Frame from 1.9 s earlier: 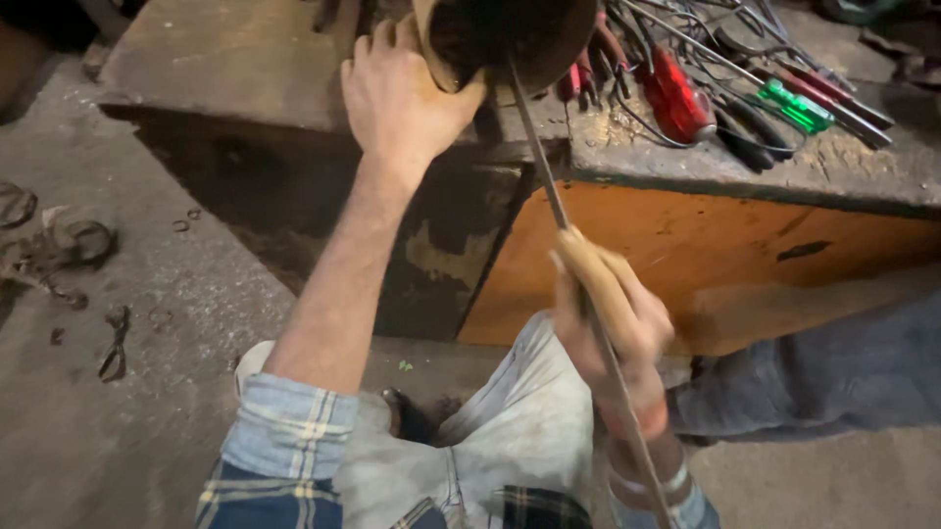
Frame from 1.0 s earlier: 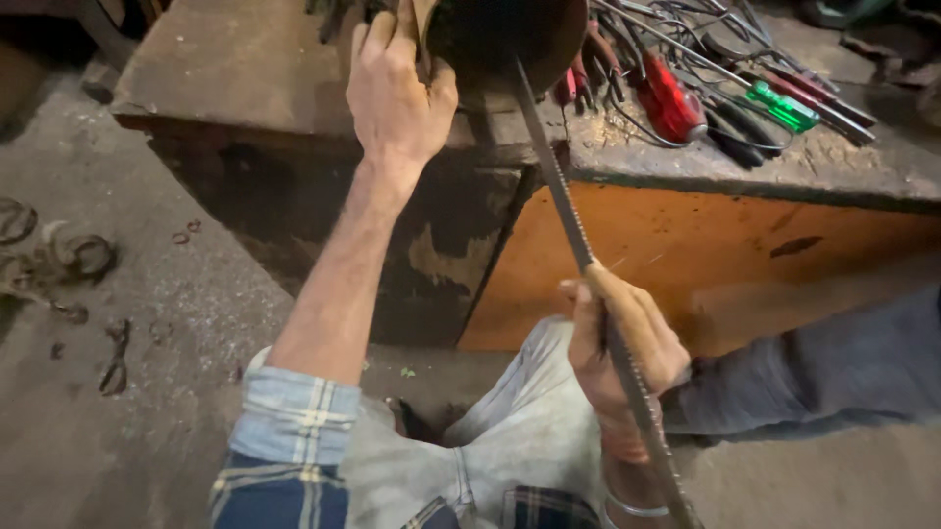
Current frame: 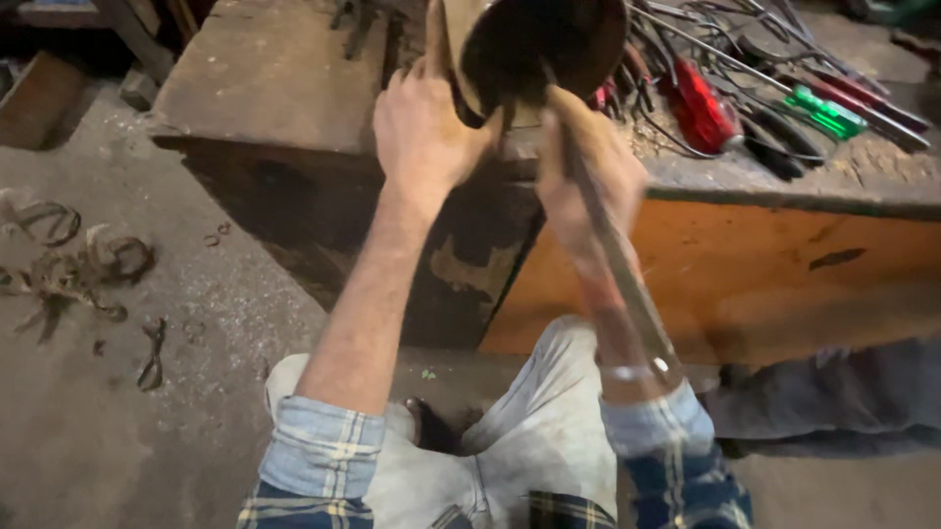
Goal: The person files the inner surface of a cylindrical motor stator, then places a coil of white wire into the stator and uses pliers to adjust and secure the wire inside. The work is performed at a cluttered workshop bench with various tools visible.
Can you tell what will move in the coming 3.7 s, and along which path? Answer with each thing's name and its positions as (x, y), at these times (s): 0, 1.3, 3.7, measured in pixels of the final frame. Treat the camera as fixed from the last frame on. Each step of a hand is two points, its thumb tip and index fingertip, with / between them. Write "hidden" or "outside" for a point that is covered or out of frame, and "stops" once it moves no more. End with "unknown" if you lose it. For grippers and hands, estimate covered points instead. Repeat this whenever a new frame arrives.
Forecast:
cream cylindrical motor stator: (535, 44) (513, 69) (517, 64)
long steel hacksaw blade: (606, 228) (573, 329) (604, 323)
left hand: (507, 103)/outside (468, 80)/(438, 36) (455, 72)/(445, 23)
right hand: (554, 121)/(563, 93) (572, 338)/(580, 325) (598, 312)/(607, 293)

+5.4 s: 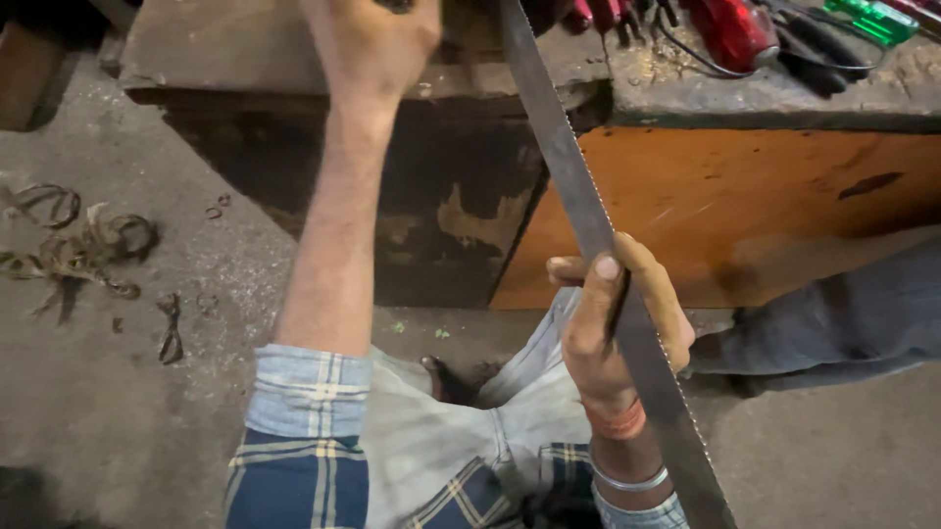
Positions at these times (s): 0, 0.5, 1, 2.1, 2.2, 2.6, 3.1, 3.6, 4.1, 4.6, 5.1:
cream cylindrical motor stator: hidden hidden hidden outside outside outside outside (520, 12) (517, 10) (519, 9) (524, 8)
long steel hacksaw blade: (610, 264) (573, 282) (555, 283) (518, 274) (530, 273) (543, 57) (589, 281) (572, 275) (631, 265) (596, 275) (639, 239)
right hand: (612, 257)/(616, 234) (572, 283)/(578, 267) (555, 282)/(561, 268) (488, 183)/(494, 152) (502, 166)/(509, 136) outside (583, 266)/(590, 245) (541, 211)/(549, 188) (606, 215)/(610, 196) (564, 205)/(571, 186) (624, 201)/(629, 179)

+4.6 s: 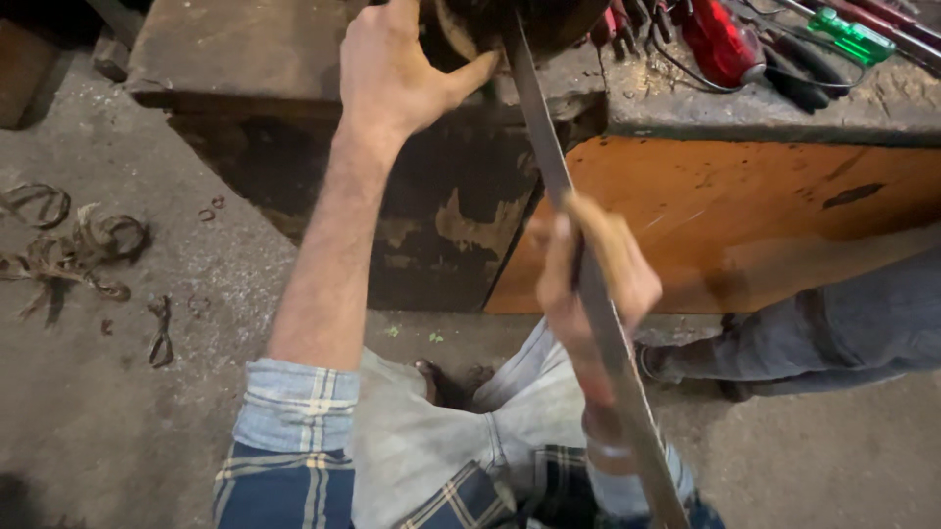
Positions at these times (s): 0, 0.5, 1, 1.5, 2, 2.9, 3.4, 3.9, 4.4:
cream cylindrical motor stator: (518, 22) (522, 21) (523, 20) (532, 11) (542, 12) (543, 16) (541, 12) (528, 15) outside
long steel hacksaw blade: (591, 279) (631, 244) (587, 274) (626, 212) (606, 282) (642, 251) (640, 176) (787, 246) (829, 65)
left hand: (485, 59)/(435, 7) (490, 54)/outside (494, 53)/outside (477, 43)/outside (477, 29)/(445, 5) (481, 27)/(454, 4) (481, 26)/outside (475, 24)/(451, 10) (476, 76)/outside
right hand: (560, 212)/(567, 193) (619, 209)/(624, 188) (580, 260)/(587, 244) (570, 98)/(578, 74) (593, 236)/(593, 222) (640, 248)/(640, 236) (592, 95)/(583, 74) (859, 337)/(877, 316) outside/(936, 150)

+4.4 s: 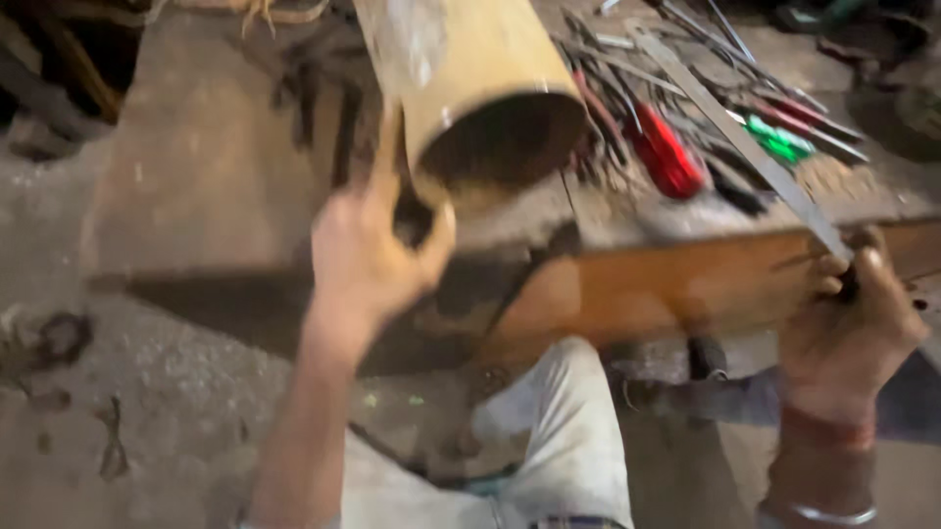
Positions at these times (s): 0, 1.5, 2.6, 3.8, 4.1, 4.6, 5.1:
cream cylindrical motor stator: (470, 81) (477, 112) (553, 259) (605, 315) (603, 301) stops
long steel hacksaw blade: (765, 169) (676, 98) stops
thin dark metal file: (347, 132) hidden (466, 144) (486, 229) (485, 217) (490, 251) (395, 147)
left hand: (449, 214)/(387, 108) (344, 130)/(350, 92) (442, 159)/(462, 132) (456, 244)/(464, 248) (444, 239)/(456, 245) (461, 277)/(465, 279) (345, 158)/(360, 146)
right hand: (874, 256)/(864, 242) (588, 170)/(554, 177) (714, 274)/(671, 281) (802, 277)/(733, 277) (791, 258)/(736, 264) (785, 256)/(731, 259) (779, 261)/(731, 269)

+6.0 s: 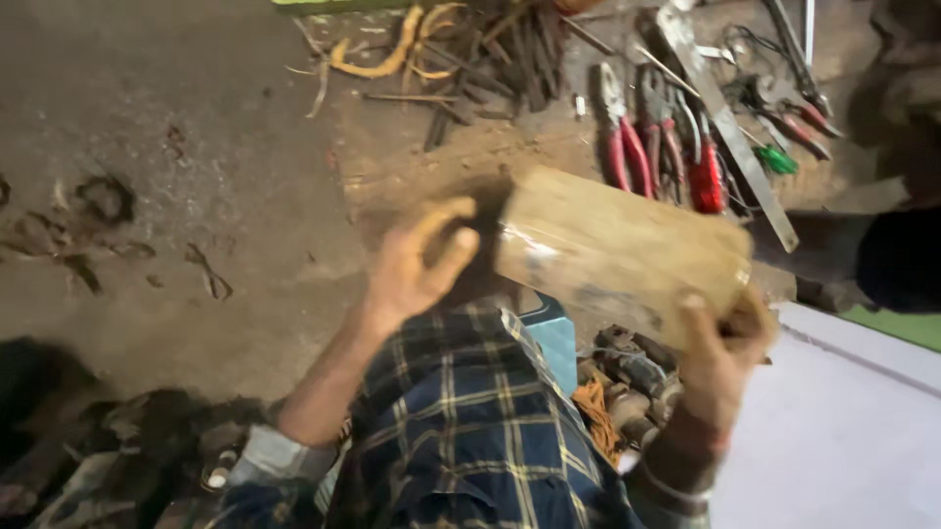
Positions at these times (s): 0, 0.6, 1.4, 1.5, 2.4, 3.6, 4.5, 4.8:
cream cylindrical motor stator: (622, 257) (513, 230) (496, 226) (496, 226) (298, 287) (271, 293) (525, 259) (538, 219)
left hand: (473, 241)/(470, 207) (399, 303)/(394, 235) (463, 260)/(426, 214) (460, 254)/(437, 195) (232, 308)/(228, 244) (210, 297)/(231, 250) (298, 254)/(351, 187) (352, 285)/(369, 212)
right hand: (688, 298)/(704, 288) (466, 329)/(482, 330) (620, 277)/(618, 286) (636, 280)/(612, 285) (436, 328)/(441, 314) (498, 163)/(499, 148) (540, 350)/(558, 348) (495, 292)/(516, 291)

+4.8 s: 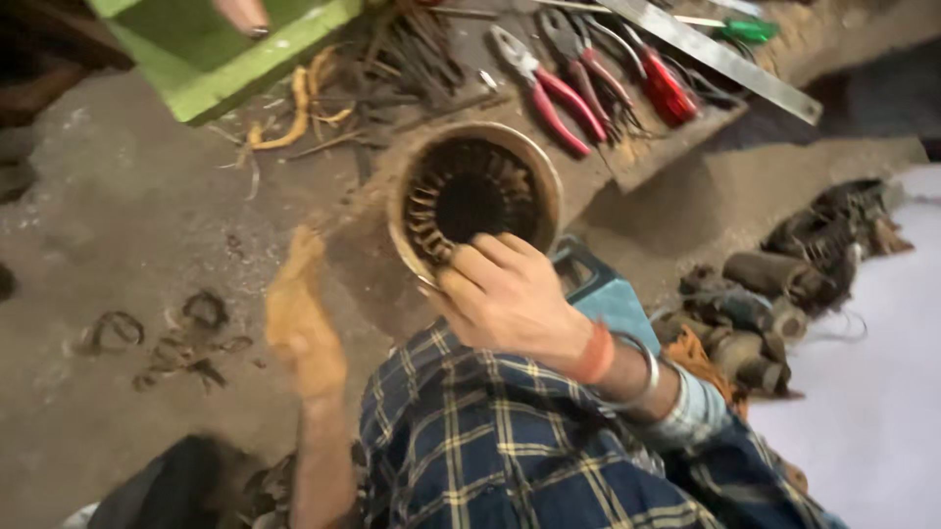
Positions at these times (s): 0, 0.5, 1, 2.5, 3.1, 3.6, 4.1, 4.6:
cream cylindrical motor stator: (473, 206) (485, 214) (481, 223) (359, 332) (354, 325) (350, 325) (446, 420) (443, 457)
left hand: (295, 330)/(303, 260) (341, 280)/(333, 256) (411, 245)/(388, 187) (283, 372)/(305, 341) (256, 424)/(266, 415) (246, 401)/(248, 378) (392, 381)/(396, 363) (459, 406)/(471, 391)
right hand: (436, 291)/(447, 285) (577, 274)/(582, 267) (546, 210)/(548, 169) (421, 284)/(432, 261) (450, 299)/(454, 276) (401, 326)/(424, 294) (465, 505)/(472, 489) (428, 470)/(426, 473)

